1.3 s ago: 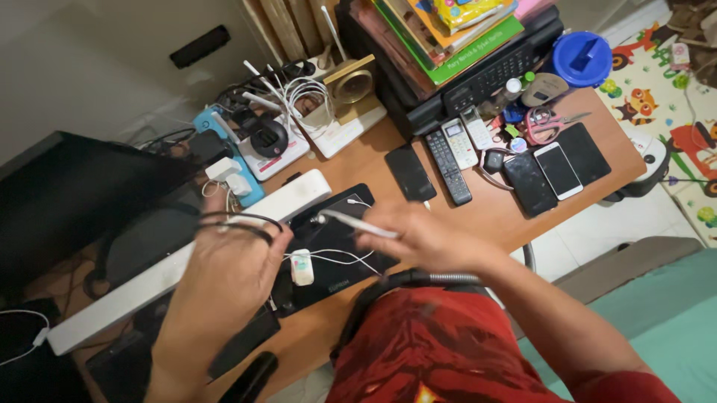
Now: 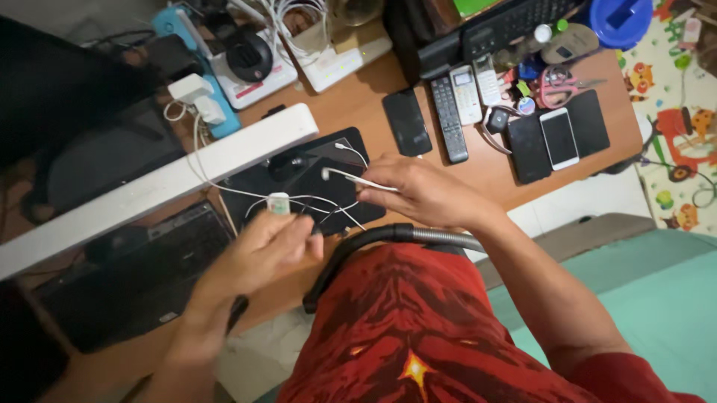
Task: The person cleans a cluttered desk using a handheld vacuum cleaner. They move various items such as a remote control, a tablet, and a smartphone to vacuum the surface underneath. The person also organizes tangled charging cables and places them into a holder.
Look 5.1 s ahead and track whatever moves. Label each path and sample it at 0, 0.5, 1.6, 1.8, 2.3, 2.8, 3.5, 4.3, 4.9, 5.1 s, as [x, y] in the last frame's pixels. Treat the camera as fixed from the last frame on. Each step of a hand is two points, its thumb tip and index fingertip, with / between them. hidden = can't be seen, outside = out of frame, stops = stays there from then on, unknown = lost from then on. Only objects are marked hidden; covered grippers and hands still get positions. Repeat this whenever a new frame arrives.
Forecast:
white charging cable with plug: [358, 180] [350, 218] [306, 244] [302, 247] [287, 282] [279, 277] [349, 232] [356, 204] [512, 201] [541, 200]
coiled black cable: [305, 226] [297, 217] [296, 249] [296, 253] [278, 268] [275, 269] [344, 228] [349, 213] [507, 194] [535, 199]
desk drawer: hidden hidden hidden hidden hidden hidden hidden [524, 210] [531, 185] [538, 197]
left hand: [310, 222]/[295, 257] [321, 227]/[317, 218] [311, 254]/[319, 237] [279, 250]/[293, 247] [265, 274]/[276, 280] [268, 267]/[281, 271] [339, 224]/[351, 230] [337, 198]/[344, 213] [507, 185]/[498, 202] [539, 192]/[530, 207]
right hand: [365, 201]/[366, 194] [338, 232]/[336, 246] [330, 259]/[300, 221] [332, 260]/[313, 212] [351, 255]/[339, 248] [343, 251]/[338, 248] [356, 210]/[354, 208] [543, 195]/[524, 188] [531, 196]/[521, 194] [532, 214]/[531, 211]

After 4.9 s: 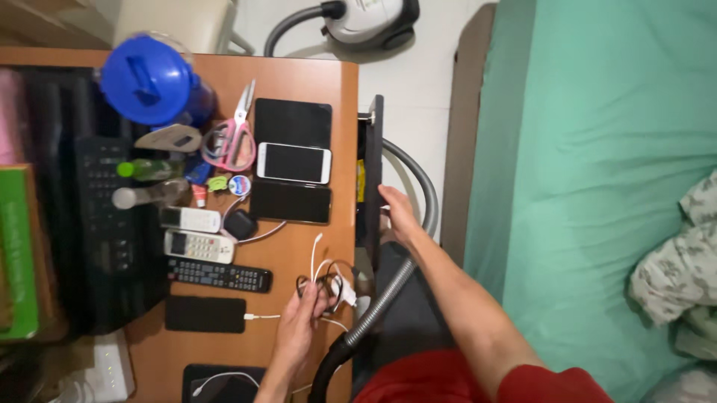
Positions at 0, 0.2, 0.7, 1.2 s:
white charging cable with plug: [333, 282] [353, 253] [393, 187] [384, 200]
coiled black cable: [322, 285] [346, 260] [385, 188] hidden
desk drawer: [373, 179] [390, 180] [414, 191] [406, 177]
left hand: [309, 285]/[323, 299] [339, 256]/[353, 268] [372, 188]/[382, 186] [379, 201]/[374, 202]
right hand: [382, 189]/[376, 193] [398, 203]/[400, 193] [398, 268]/[420, 230] [398, 219]/[414, 200]

